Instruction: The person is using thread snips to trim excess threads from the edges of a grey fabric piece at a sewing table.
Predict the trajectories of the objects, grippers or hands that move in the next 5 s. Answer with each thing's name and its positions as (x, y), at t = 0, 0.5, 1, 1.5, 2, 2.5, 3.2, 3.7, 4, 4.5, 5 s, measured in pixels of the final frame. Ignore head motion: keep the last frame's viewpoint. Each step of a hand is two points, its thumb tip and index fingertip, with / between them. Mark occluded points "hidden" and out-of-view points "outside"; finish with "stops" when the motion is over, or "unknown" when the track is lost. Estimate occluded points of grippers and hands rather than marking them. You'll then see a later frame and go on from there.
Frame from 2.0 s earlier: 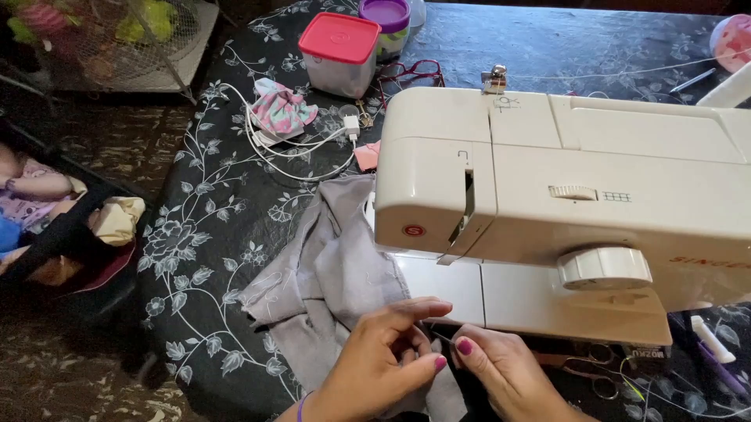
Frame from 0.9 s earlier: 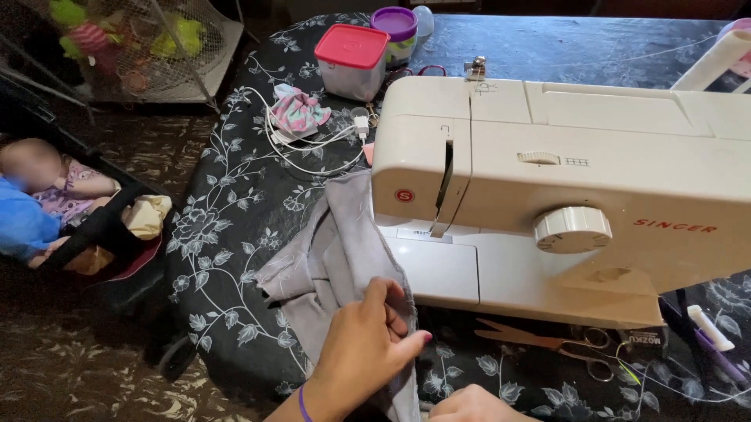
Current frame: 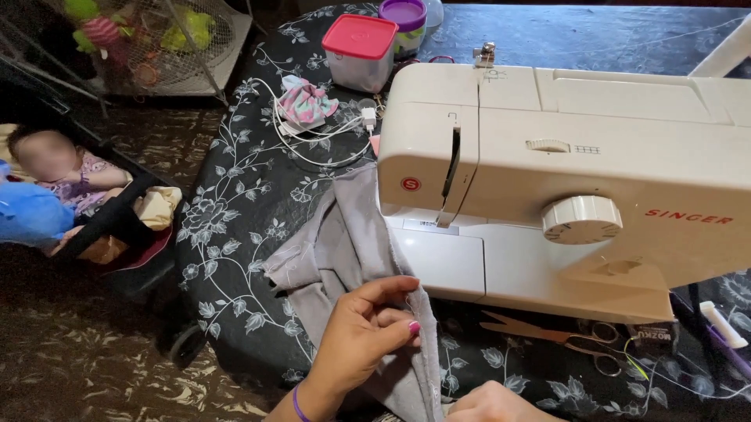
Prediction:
yellow-handled thread snips: hidden hidden (465, 346) (454, 358) (452, 329) (460, 334) (465, 333) (460, 322) (461, 330) (462, 326) (463, 322)
left hand: (414, 325)/(417, 287) (400, 309)/(400, 268) (418, 331)/(423, 297) (427, 323)/(429, 306) (427, 311)/(425, 294) (434, 311)/(428, 295) (437, 309)/(430, 292) stops

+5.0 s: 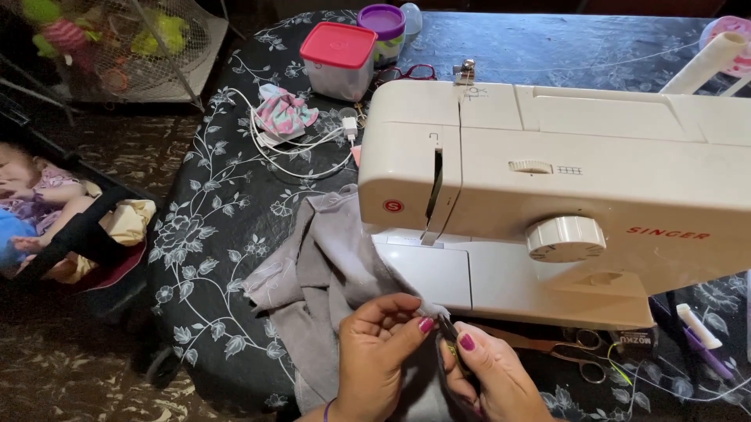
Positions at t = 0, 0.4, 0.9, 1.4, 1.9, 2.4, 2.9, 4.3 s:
grey fabric piece: (334, 293) (334, 294) (335, 296) (335, 294) (336, 294) (337, 293) (331, 300) (347, 304)
yellow-handled thread snips: (451, 338) (449, 336) (449, 337) (453, 342) (452, 340) (464, 338) (489, 322) (484, 334)
left hand: (429, 323)/(417, 304) (431, 325)/(421, 305) (432, 329)/(422, 308) (425, 323)/(412, 303) (427, 325)/(415, 306) (428, 322)/(415, 302) (442, 328)/(441, 292) (447, 334)/(452, 332)
right hand: (463, 335)/(445, 367) (462, 334)/(445, 365) (458, 336)/(447, 366) (462, 337)/(448, 368) (462, 334)/(452, 366) (473, 332)/(463, 363) (465, 332)/(455, 331) (464, 337)/(463, 327)

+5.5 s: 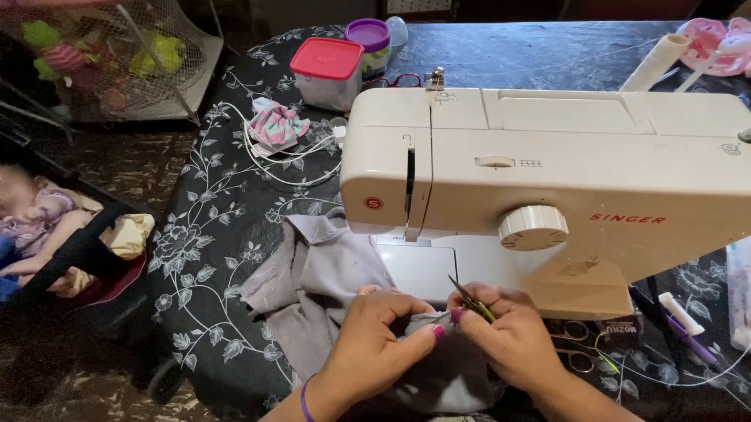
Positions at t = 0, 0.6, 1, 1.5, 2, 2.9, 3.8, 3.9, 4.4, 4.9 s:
yellow-handled thread snips: (475, 305) (461, 326) (459, 323) (459, 322) (458, 319) (469, 305) (487, 316) (481, 319) (472, 322) (469, 322)
left hand: (435, 331)/(434, 326) (429, 311)/(430, 330) (429, 308)/(435, 323) (431, 308)/(437, 321) (434, 308)/(440, 322) (429, 321)/(429, 301) (438, 322)/(443, 313) (437, 318)/(444, 308) (442, 320)/(449, 310) (447, 323)/(452, 315)
right hand: (458, 310)/(454, 318) (469, 331)/(483, 358) (470, 325)/(497, 356) (469, 325)/(496, 354) (468, 321)/(499, 350) (477, 310)/(481, 334) (464, 324)/(465, 311) (492, 325)/(478, 339) (480, 323)/(491, 347) (478, 322)/(489, 345)

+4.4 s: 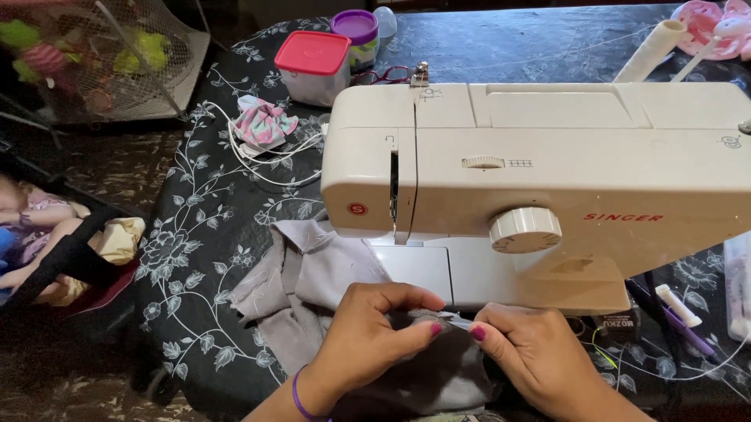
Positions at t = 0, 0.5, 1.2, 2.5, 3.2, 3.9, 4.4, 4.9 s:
yellow-handled thread snips: (466, 325) (464, 325) (467, 318) (464, 329) (459, 316) (475, 331) (475, 332) (478, 311)
left hand: (434, 325)/(442, 314) (440, 328)/(445, 319) (438, 328)/(447, 311) (435, 334)/(447, 313) (436, 335)/(447, 308) (437, 334)/(445, 319) (430, 335)/(423, 319) (423, 328)/(430, 336)
right hand: (474, 326)/(486, 350) (473, 326)/(484, 348) (476, 318)/(491, 347) (475, 332)/(483, 353) (469, 318)/(489, 345) (456, 343)/(442, 316) (452, 339)/(449, 317) (456, 316)/(452, 321)

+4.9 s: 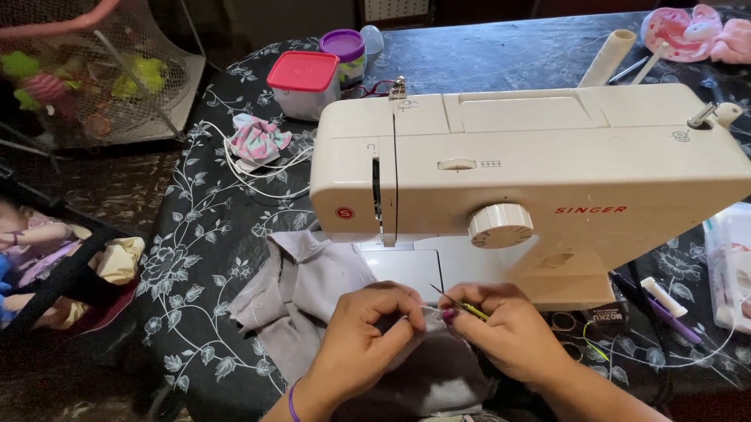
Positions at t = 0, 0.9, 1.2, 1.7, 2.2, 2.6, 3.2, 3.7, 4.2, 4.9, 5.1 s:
yellow-handled thread snips: (467, 307) (463, 320) (464, 318) (457, 326) (455, 314) (454, 310) (455, 311) stops
left hand: (413, 323)/(420, 330) (431, 318)/(434, 303) (433, 319)/(434, 307) (429, 307)/(426, 293) (427, 308)/(428, 300) (428, 310)/(433, 301) (428, 310)/(433, 301) (432, 311)/(435, 302) (432, 306)/(435, 299) (431, 312)/(431, 292) (432, 308)/(428, 288)
right hand: (447, 312)/(443, 318) (448, 329)/(448, 308) (451, 327)/(450, 306) (469, 331)/(457, 342) (470, 320)/(464, 342) (470, 315)/(468, 345) (473, 316)/(468, 345) (469, 315)/(463, 338) (471, 312)/(473, 345) stops

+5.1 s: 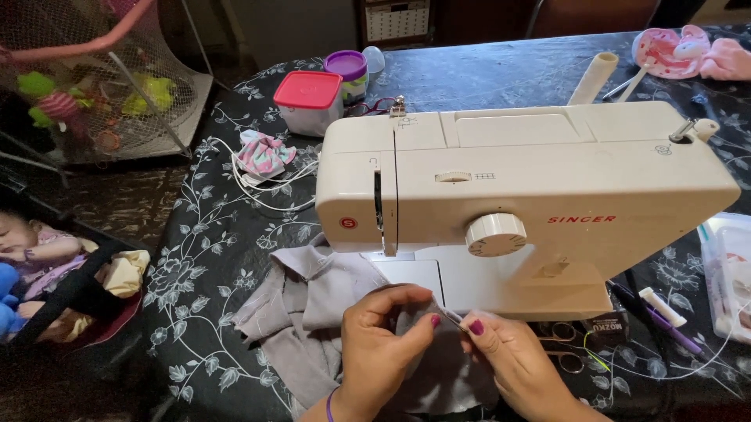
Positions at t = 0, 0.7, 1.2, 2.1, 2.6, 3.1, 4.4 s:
yellow-handled thread snips: (459, 320) (456, 319) (456, 318) (459, 318) (477, 329) (466, 325) (465, 327)
left hand: (432, 316)/(428, 296) (431, 319)/(435, 304) (434, 319)/(439, 304) (435, 321)/(441, 307) (437, 322)/(442, 310) (435, 322)/(437, 309) (429, 326)/(435, 295)
right hand: (473, 319)/(469, 357) (471, 319)/(472, 356) (472, 319)/(469, 355) (469, 327)/(467, 348) (458, 332)/(455, 311) (453, 334)/(453, 307) (454, 337)/(454, 308)

